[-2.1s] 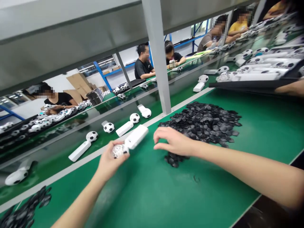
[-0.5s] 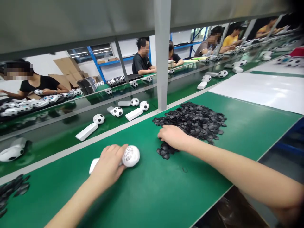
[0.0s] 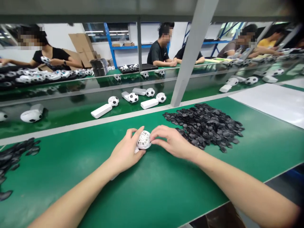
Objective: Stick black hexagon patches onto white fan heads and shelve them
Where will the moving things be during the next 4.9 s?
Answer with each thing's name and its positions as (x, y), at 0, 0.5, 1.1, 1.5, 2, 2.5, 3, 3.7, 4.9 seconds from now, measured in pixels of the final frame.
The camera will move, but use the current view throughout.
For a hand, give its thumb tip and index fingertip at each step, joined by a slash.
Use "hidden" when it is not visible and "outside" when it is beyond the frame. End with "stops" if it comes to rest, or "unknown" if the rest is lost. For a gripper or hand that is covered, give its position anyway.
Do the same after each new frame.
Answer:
white soccer-ball handheld fan: (139, 143) (137, 147) (135, 147) (131, 144) (132, 141) (132, 141) (133, 140) (140, 137) (143, 135)
black hexagon patch: (151, 139) (146, 146) (145, 150) (140, 148) (138, 149) (137, 148) (135, 147) hidden hidden
black hexagon patch: hidden hidden hidden (156, 138) (153, 142) (148, 146) (146, 148) (138, 151) (139, 150)
black hexagon patch: hidden hidden hidden hidden hidden hidden hidden (157, 137) (149, 149)
left hand: (144, 150)/(144, 127) (149, 147)/(145, 132) (139, 149)/(147, 132) (133, 147)/(147, 131) (136, 149)/(147, 131) (150, 150)/(146, 134) (150, 151)/(148, 135) (143, 156)/(147, 135) (149, 152)/(150, 139)
right hand: (154, 139)/(152, 141) (147, 148)/(150, 138) (170, 125)/(172, 125) (159, 137)/(161, 140) (155, 143)/(153, 144) (148, 147)/(151, 145) (150, 140)/(151, 135) (159, 136)/(157, 136) (149, 150)/(152, 148)

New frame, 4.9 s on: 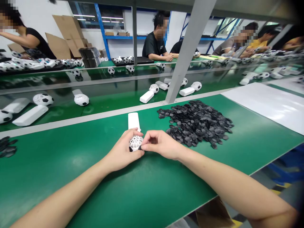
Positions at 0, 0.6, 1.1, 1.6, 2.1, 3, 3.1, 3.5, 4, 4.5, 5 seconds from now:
white soccer-ball handheld fan: (135, 133) (138, 132) (140, 136) (141, 138) (140, 139) (141, 132) (140, 121) (160, 88) stops
white soccer-ball handheld fan: (80, 98) (80, 98) (80, 98) (80, 98) (80, 98) (80, 98) (80, 98) (118, 89) (111, 94) (131, 138) (134, 144)
black hexagon patch: (141, 148) (141, 148) (139, 150) (129, 152) (128, 151) (128, 145) hidden hidden hidden hidden hidden
black hexagon patch: hidden hidden hidden (147, 142) (143, 145) (139, 142) (138, 132) hidden hidden hidden hidden
left hand: (141, 151)/(143, 137) (141, 150)/(143, 138) (140, 155)/(144, 140) (132, 155)/(141, 139) (135, 155)/(140, 139) (136, 143)/(138, 132) (137, 134)/(138, 124) (130, 90)/(129, 87) (119, 99)/(116, 87) (152, 151)/(142, 137) (144, 147)/(138, 127)
right hand: (141, 149)/(144, 147) (141, 144)/(146, 143) (171, 123)/(170, 122) (151, 141)/(146, 141) (146, 146)/(144, 147) (145, 138)/(147, 135) (152, 130)/(153, 127) (182, 122)/(178, 120) (174, 120)/(167, 119) (165, 125)/(160, 127) (160, 125)/(158, 127)

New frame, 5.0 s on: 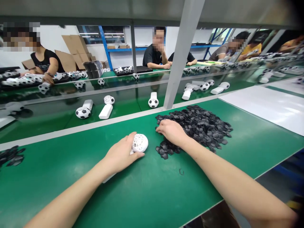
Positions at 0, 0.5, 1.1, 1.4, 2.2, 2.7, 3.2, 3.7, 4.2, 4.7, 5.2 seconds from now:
white soccer-ball handheld fan: (132, 151) (134, 148) (134, 147) (133, 147) (129, 152) (129, 151) (130, 149) (126, 140) (124, 140) (127, 139) (128, 140)
black hexagon patch: hidden (149, 141) (141, 152) (141, 152) (142, 153) (140, 151) (140, 152) (129, 149) (128, 148) (127, 148) (125, 145)
black hexagon patch: hidden hidden hidden hidden hidden hidden hidden (151, 134) (138, 150) hidden hidden
left hand: (142, 154)/(137, 133) (144, 155)/(139, 132) (147, 158)/(141, 137) (148, 157)/(140, 136) (146, 157)/(140, 134) (145, 153)/(141, 135) (136, 152)/(140, 135) (123, 145)/(142, 136) (143, 158)/(139, 135) (142, 152)/(140, 137) (142, 152)/(138, 136)
right hand: (159, 131)/(157, 133) (150, 141)/(148, 140) (143, 153)/(142, 155) (144, 152)/(141, 152) (145, 152)/(144, 155) (142, 150)/(140, 137) (156, 127)/(156, 125) (153, 134)/(151, 136) (139, 151)/(140, 152) (137, 149)/(138, 136) (137, 147)/(137, 137)

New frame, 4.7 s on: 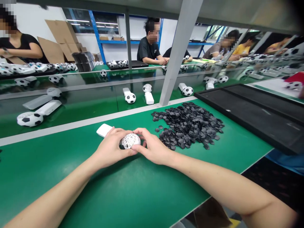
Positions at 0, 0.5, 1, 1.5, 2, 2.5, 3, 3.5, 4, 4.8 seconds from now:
white soccer-ball handheld fan: (121, 137) (120, 138) (120, 138) (121, 138) (120, 138) (121, 138) (127, 137) stops
black hexagon patch: hidden hidden hidden hidden hidden (133, 148) (127, 151) (124, 151) stops
black hexagon patch: hidden hidden hidden hidden hidden hidden (150, 132) (143, 141) (136, 148) (134, 149)
left hand: (138, 150)/(136, 135) (138, 150)/(134, 133) (138, 153)/(133, 133) (139, 150)/(134, 135) (138, 152)/(134, 134) (137, 152)/(135, 134) (135, 155)/(138, 135) (130, 156)/(139, 137) (138, 155)/(139, 137) (135, 156)/(139, 141)
right hand: (133, 147)/(133, 134) (132, 145)/(132, 135) (134, 148)/(130, 134) (133, 146)/(131, 134) (133, 145)/(131, 134) (150, 129)/(150, 127) (150, 134)/(149, 133) (144, 141)/(137, 141) (138, 147)/(138, 148) (161, 126)/(162, 126)

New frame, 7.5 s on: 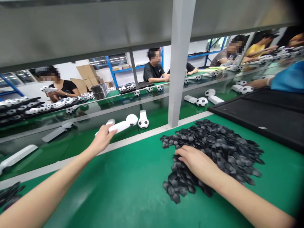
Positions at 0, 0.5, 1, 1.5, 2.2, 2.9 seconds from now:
white soccer-ball handheld fan: (123, 125) (108, 199) (120, 193) (119, 196) (124, 193) (111, 194)
black hexagon patch: hidden hidden (139, 180) (136, 188) (138, 186) (130, 190)
left hand: (116, 129)/(115, 126) (113, 203)/(112, 174) (137, 189)/(134, 162) (140, 189)/(136, 165) (133, 188)/(136, 162) (145, 196)/(137, 167)
right hand: (182, 156)/(177, 158) (172, 153)/(168, 154) (142, 182)/(138, 183) (138, 188)/(140, 178) (164, 149)/(164, 151) (141, 189)/(138, 193)

